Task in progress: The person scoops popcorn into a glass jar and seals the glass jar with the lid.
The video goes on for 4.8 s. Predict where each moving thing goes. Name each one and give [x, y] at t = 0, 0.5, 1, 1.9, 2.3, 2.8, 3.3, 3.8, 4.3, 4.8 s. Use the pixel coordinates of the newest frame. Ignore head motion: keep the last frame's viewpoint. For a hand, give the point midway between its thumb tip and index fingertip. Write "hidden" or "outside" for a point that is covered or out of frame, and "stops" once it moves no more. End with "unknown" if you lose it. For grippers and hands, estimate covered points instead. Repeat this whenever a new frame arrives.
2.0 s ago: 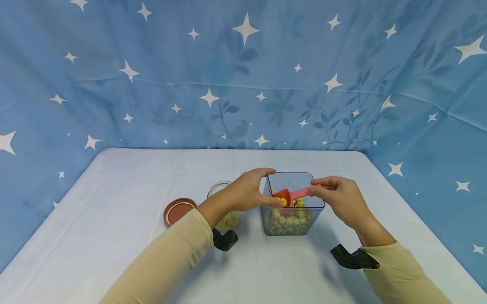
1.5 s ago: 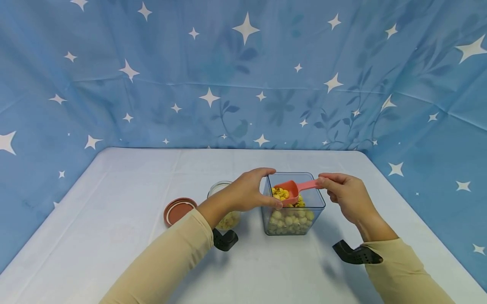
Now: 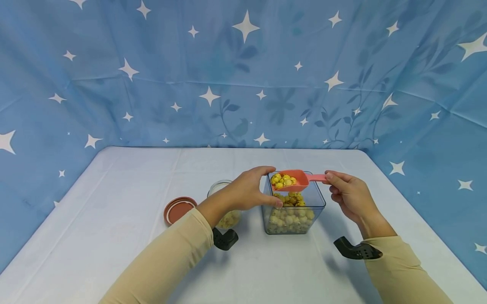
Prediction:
pink plastic scoop: [297, 180] [300, 174] [285, 169] [254, 177] [252, 179] [253, 179] [284, 171] [299, 180] [294, 189] [291, 191]
left hand: [283, 185] [272, 177] [244, 172] [232, 193] stops
right hand: [330, 174] [332, 170] [319, 161] [287, 161] [284, 161] [287, 160] [324, 157] [338, 168] [329, 176] [323, 178]

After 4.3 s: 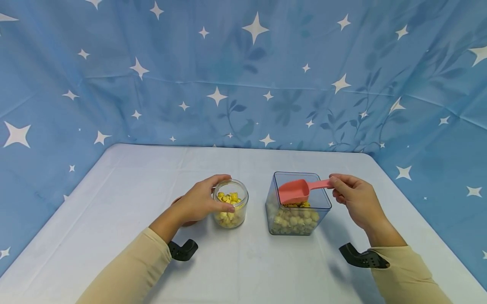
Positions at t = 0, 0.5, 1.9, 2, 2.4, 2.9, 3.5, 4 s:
round brown jar lid: [187, 223] [187, 223] [187, 223] [187, 223] [187, 223] [185, 210] [190, 202] [195, 193]
left hand: [237, 192] [237, 192] [195, 183] [192, 186] [188, 204] [187, 211] [192, 201] [199, 190]
right hand: [335, 178] [329, 179] [286, 172] [276, 175] [243, 189] [237, 196] stops

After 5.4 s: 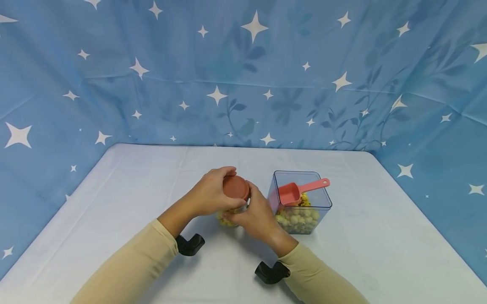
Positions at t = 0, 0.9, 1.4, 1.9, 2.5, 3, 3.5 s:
left hand: [243, 185] [230, 187] [232, 196] stops

